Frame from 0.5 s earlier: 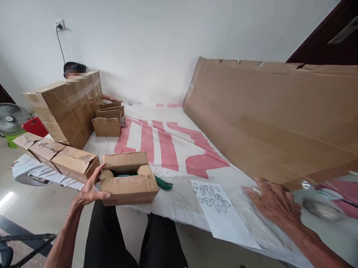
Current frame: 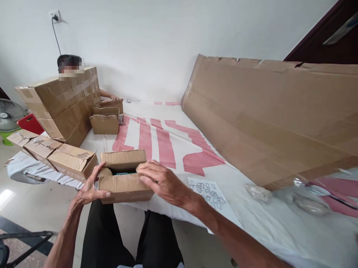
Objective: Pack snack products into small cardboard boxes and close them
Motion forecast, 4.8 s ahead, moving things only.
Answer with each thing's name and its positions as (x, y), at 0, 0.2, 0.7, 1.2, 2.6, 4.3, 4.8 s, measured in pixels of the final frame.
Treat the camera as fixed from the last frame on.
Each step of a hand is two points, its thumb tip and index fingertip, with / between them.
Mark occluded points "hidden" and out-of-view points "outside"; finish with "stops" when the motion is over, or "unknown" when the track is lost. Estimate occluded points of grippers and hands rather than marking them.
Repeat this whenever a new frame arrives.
left hand: (110, 193)/(105, 162) (110, 193)/(106, 164) (111, 193)/(106, 164) (111, 192)/(107, 165) (111, 183)/(111, 181) unknown
right hand: (142, 175)/(135, 175) (121, 180)/(117, 179) (116, 175)/(115, 181) (117, 175)/(117, 182) (117, 175)/(115, 182) (272, 180)/(264, 181) (271, 183)/(262, 175)

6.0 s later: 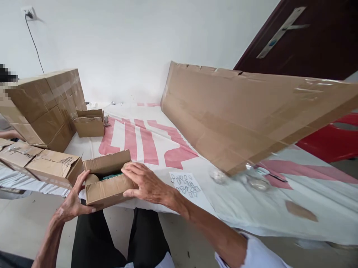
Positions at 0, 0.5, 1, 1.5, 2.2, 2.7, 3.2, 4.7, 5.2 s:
small cardboard box: (110, 182) (114, 186) (116, 189) (118, 188) (120, 196) (120, 196) (120, 196) (122, 187) (118, 154)
green lidded canister: (111, 177) (111, 177) (113, 187) (113, 182) (112, 162) (95, 141) (96, 146) hidden (94, 124)
left hand: (97, 206)/(90, 170) (99, 205)/(92, 171) (102, 207)/(91, 171) (104, 206)/(88, 167) (98, 183)/(88, 149) (101, 158)/(76, 127) (100, 157)/(85, 134) unknown
right hand: (125, 189)/(122, 174) (133, 207)/(129, 206) (119, 191)/(114, 182) (119, 193)/(111, 172) (121, 158)/(112, 149) (101, 150)/(102, 125) (100, 151)/(98, 137) (135, 168)/(141, 174) (133, 146)/(136, 153)

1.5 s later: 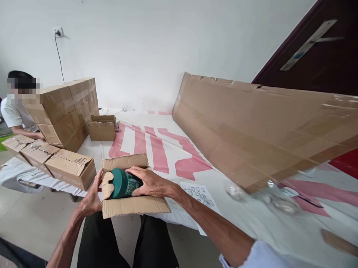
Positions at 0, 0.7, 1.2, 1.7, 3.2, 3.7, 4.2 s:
small cardboard box: (130, 190) (135, 194) (135, 194) (135, 194) (133, 190) (130, 157) (99, 146)
green lidded canister: (124, 184) (127, 162) (112, 143) (111, 148) hidden (111, 127) (111, 127)
left hand: (114, 205)/(101, 167) (113, 181)/(104, 149) (117, 159)/(95, 129) (115, 157)/(101, 136) unknown
right hand: (130, 195)/(123, 174) (137, 159)/(127, 151) (119, 151)/(119, 128) (115, 152)/(113, 139) (146, 172)/(152, 179) (145, 151)/(147, 157) (111, 139)/(111, 141)

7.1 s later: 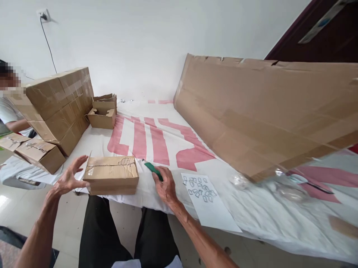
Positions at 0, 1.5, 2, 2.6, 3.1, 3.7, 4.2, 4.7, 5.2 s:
green utility knife: (152, 169) hidden (156, 179) (149, 173) (142, 167) (148, 157) (156, 181) (140, 189) (158, 176)
small cardboard box with printed mark: (112, 175) (123, 181) (121, 183) (123, 181) (123, 182) (122, 181) (123, 180) (123, 179) (116, 184)
left hand: (92, 183)/(89, 156) (105, 194)/(102, 172) (104, 199)/(99, 182) (110, 202)/(106, 178) (113, 203)/(108, 179) (116, 206)/(111, 169) (114, 208)/(107, 167) (116, 205)/(107, 169) (107, 201)/(95, 183)
right hand: (153, 172)/(151, 167) (148, 173)/(143, 171) (152, 172)/(147, 169) (158, 172)/(156, 171) (143, 168)/(144, 170) (149, 161)/(149, 160) (154, 168)/(154, 170) (129, 169)/(127, 164) (155, 177)/(157, 173)

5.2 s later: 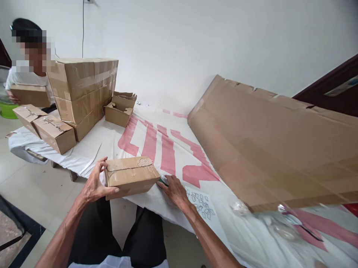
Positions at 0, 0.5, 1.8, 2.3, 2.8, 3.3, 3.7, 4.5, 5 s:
green utility knife: (163, 180) (163, 172) (167, 167) (162, 176) (175, 179) stops
small cardboard box with printed mark: (131, 176) (131, 176) (135, 176) (138, 174) (139, 177) (137, 176) (135, 169) (174, 145) (174, 145)
yellow snack box: hidden hidden (131, 169) (131, 169) (131, 169) (127, 172) (148, 147) (160, 171) (147, 146)
left hand: (119, 189)/(108, 169) (117, 187)/(110, 170) (112, 191)/(112, 165) (105, 190)/(109, 157) (108, 191)/(109, 158) (108, 191)/(108, 158) (106, 175)/(107, 147) (128, 156)/(131, 136) (134, 150)/(127, 147)
right hand: (160, 179)/(162, 177) (164, 172)/(164, 175) (165, 164)/(166, 168) (163, 170)/(158, 167) (141, 203)/(140, 207) (134, 179)/(130, 169) (157, 152)/(155, 143) (161, 162)/(156, 147) (164, 158)/(155, 141)

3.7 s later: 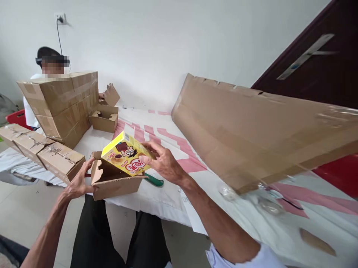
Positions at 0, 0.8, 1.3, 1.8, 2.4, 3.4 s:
small cardboard box with printed mark: (116, 179) (123, 158) (123, 158) (123, 158) (123, 158) (117, 153)
yellow snack box: (128, 155) (141, 177) (125, 154) (123, 161) (131, 137) (82, 115)
left hand: (97, 188)/(95, 158) (112, 166)/(113, 146) (114, 160)/(111, 157) unknown
right hand: (138, 157)/(136, 148) (141, 168)/(137, 153) (143, 163)/(136, 147) (133, 166)/(128, 157) (156, 148)/(144, 127) (130, 156)/(126, 153)

